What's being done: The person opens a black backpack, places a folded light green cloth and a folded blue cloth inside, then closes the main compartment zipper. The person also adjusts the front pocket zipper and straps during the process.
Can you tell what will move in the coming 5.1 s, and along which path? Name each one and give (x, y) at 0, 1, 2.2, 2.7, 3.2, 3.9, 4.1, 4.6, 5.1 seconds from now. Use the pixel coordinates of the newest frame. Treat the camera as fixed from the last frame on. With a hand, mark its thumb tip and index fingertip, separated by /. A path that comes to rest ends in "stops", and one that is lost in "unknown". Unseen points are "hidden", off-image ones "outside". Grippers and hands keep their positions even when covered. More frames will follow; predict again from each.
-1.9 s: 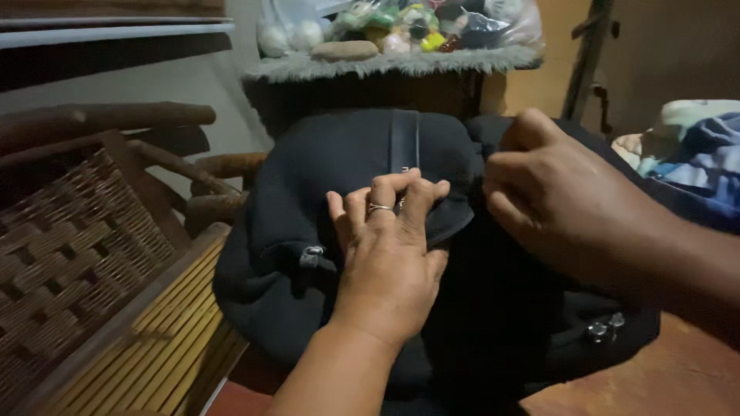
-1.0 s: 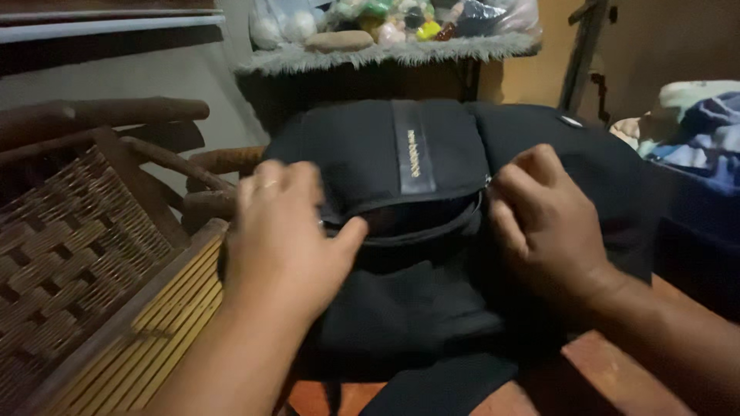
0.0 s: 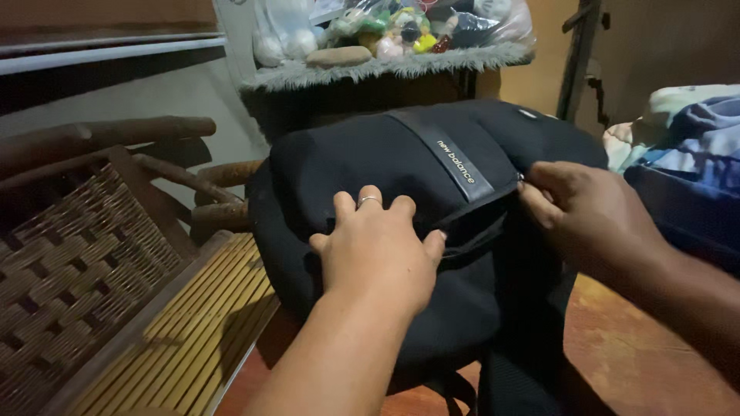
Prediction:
black New Balance backpack: (419, 225) (411, 229) (398, 242) (398, 243) (403, 247) (406, 247) (407, 248) (399, 239) (400, 235)
left hand: (436, 242)/(403, 218) (468, 261)/(439, 223) (470, 257)/(436, 226) (466, 276)/(439, 270) (449, 312)/(429, 279) (445, 318)/(423, 270) (455, 299)/(425, 264) (448, 300)/(437, 270) (451, 294)/(439, 283)
right hand: (522, 190)/(529, 189) (526, 188)/(523, 182) (519, 157)/(513, 177) (555, 195)/(566, 209) (542, 192)/(532, 221) (467, 286)/(459, 299) (461, 278)/(455, 294) (518, 290)/(492, 250) (555, 231)/(539, 223)

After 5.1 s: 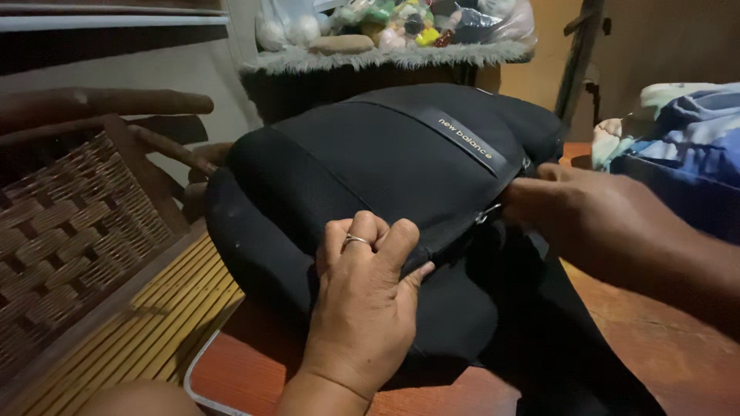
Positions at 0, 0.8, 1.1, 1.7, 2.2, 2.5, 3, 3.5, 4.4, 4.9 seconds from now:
left hand: (428, 268)/(417, 256) (449, 267)/(418, 241) (435, 267)/(414, 244) (420, 257)/(417, 243) (423, 256)/(419, 247) (422, 255)/(418, 248) (425, 256)/(418, 238) (440, 265)/(418, 246) (435, 266)/(416, 242) (426, 279)/(413, 242)
right hand: (531, 218)/(517, 211) (529, 202)/(546, 219) (504, 219)/(517, 247) (447, 265)/(451, 278) (500, 226)/(508, 233) (531, 170)/(541, 166) (523, 164)/(525, 175) (521, 206)/(553, 231) (466, 241)/(475, 253) (432, 289)/(457, 301)

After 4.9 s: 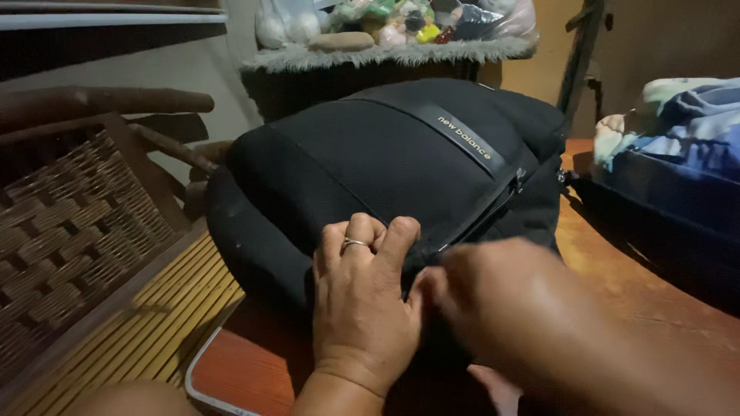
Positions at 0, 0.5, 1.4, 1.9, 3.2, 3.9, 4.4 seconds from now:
left hand: (430, 275)/(417, 238) (434, 267)/(424, 237) (436, 261)/(424, 244) (436, 258)/(420, 239) (436, 264)/(421, 247) (439, 262)/(418, 233) (428, 267)/(417, 234)
right hand: (435, 286)/(461, 298) (459, 255)/(460, 243) (538, 172)/(545, 207) (542, 152)/(528, 181) (552, 193)/(558, 188) (522, 195)/(539, 210) (518, 206)/(537, 229)

